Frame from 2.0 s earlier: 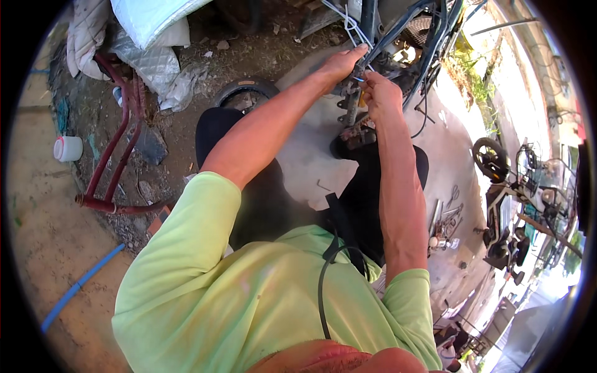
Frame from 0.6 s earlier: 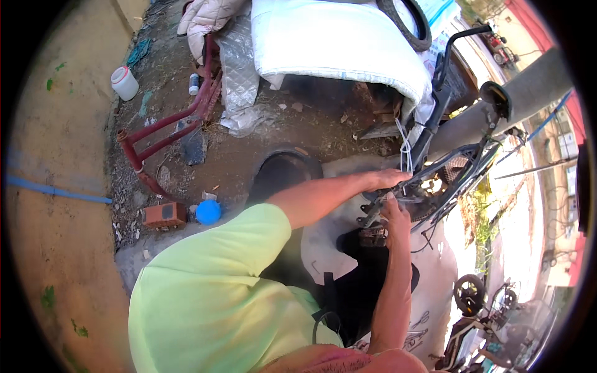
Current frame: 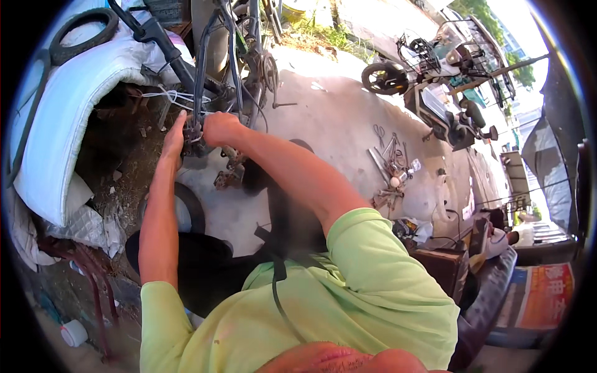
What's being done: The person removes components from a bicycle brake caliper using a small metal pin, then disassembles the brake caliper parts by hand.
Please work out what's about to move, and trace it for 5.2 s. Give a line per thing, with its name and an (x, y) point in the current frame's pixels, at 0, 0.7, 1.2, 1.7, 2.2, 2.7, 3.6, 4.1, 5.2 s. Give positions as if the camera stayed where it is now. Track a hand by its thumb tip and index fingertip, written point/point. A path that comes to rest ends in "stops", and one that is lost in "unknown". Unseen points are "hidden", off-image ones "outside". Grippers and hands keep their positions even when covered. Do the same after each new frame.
silver L-shaped hex key: hidden hidden (203, 121) (204, 137) (196, 142) (191, 134) (204, 127) (194, 155) hidden
right hand: (215, 137)/(217, 134) (205, 171)/(208, 171) (206, 116)/(200, 115) (208, 152)/(212, 153) (201, 152)/(197, 155) (206, 137)/(195, 136) (206, 137)/(205, 131) (203, 148)/(196, 145) (198, 140)/(205, 140)

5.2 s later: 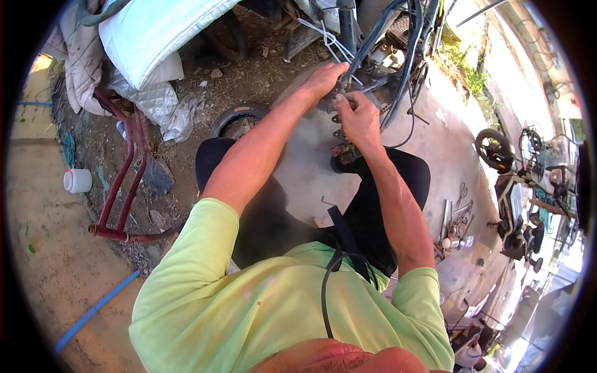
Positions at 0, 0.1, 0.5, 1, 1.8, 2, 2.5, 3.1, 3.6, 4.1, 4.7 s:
silver L-shaped hex key: hidden hidden hidden hidden hidden (345, 128) (337, 150) hidden hidden hidden hidden
small dark bolt: hidden hidden hidden hidden hidden hidden (329, 117) (342, 118) (343, 114) hidden hidden
left hand: (345, 64)/(348, 74) (346, 64)/(348, 74) (344, 64)/(347, 74) (344, 62)/(348, 76) (334, 61)/(338, 75) (309, 48)/(309, 54) (331, 124)/(333, 116) (334, 123)/(335, 112) (344, 120)/(338, 117) (353, 138)/(345, 141) (367, 131)/(362, 133)
right hand: (340, 98)/(344, 102) (341, 99)/(344, 102) (342, 99)/(346, 102) (343, 99)/(347, 102) (345, 98)/(347, 103) (350, 99)/(343, 106) (343, 117)/(330, 127) (354, 115)/(344, 127) (359, 106)/(352, 120) (367, 138)/(349, 144) (401, 148)/(386, 150)

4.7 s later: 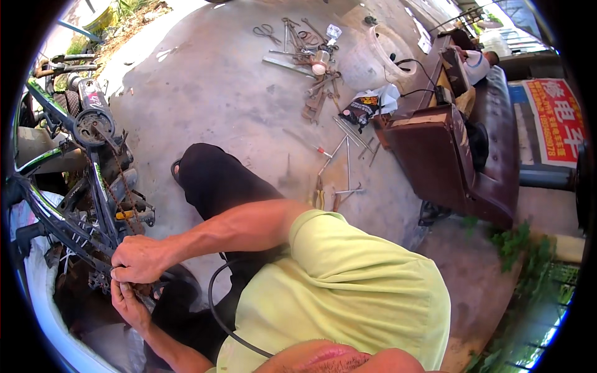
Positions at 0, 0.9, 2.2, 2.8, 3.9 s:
silver L-shaped hex key: hidden hidden (107, 260) (101, 271) (98, 277)
left hand: (120, 280)/(125, 270) (117, 290)/(129, 289) (106, 304)/(123, 312) (109, 303)/(113, 292) (104, 301)/(108, 297)
right hand: (119, 276)/(128, 274) (121, 291)/(132, 288) (103, 254)/(123, 261) (107, 277)/(117, 276) (95, 271)/(98, 267)

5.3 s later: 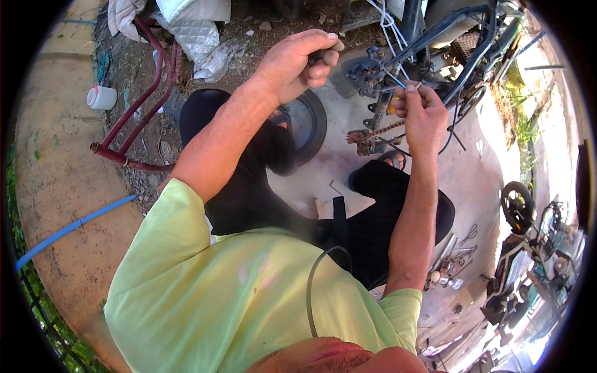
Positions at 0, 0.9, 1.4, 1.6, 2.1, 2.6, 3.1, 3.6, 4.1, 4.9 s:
right hand: (412, 85)/(404, 85) (406, 78)/(400, 80) (403, 85)/(399, 82) (400, 87)/(396, 83) (402, 88)/(399, 82) (412, 84)/(405, 85) (406, 88)/(404, 84) (411, 82)/(404, 80) (406, 84)/(398, 82) (419, 79)/(403, 80)

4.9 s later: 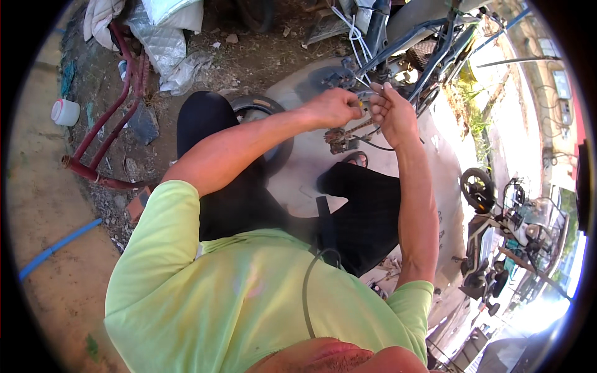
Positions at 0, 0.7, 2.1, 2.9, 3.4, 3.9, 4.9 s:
left hand: (360, 114)/(354, 117) (354, 121)/(346, 123) stops
right hand: (386, 85)/(371, 87) (375, 106)/(376, 85) (376, 97)/(379, 94) (375, 93)/(380, 93) (367, 87)/(366, 95) (365, 89)/(369, 87) (354, 88)/(360, 80)

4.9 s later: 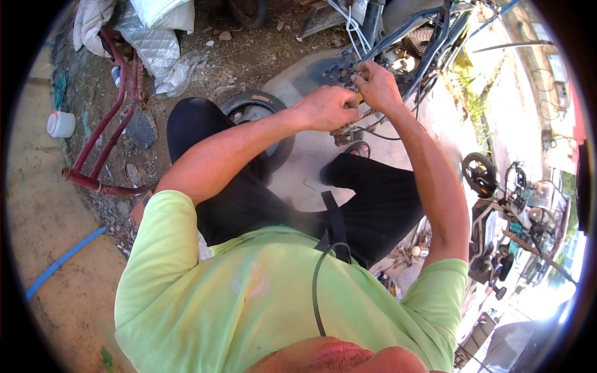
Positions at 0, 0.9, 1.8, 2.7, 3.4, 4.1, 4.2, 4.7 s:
dark brake caliper half: (348, 75) (370, 112) (366, 116) (366, 120) (372, 118) (375, 122) stops
left hand: (357, 116)/(350, 114) (354, 116)/(347, 119) (361, 129)/(348, 120) (364, 127)/(353, 118) (357, 100)/(356, 112) (358, 92)/(360, 106) stops
right hand: (355, 79)/(360, 70) (371, 116)/(368, 101) (371, 125)/(369, 111) (373, 126)/(372, 111) (376, 123)/(371, 108) (380, 126)/(371, 110) (378, 126)/(369, 110) (382, 121)/(364, 111)

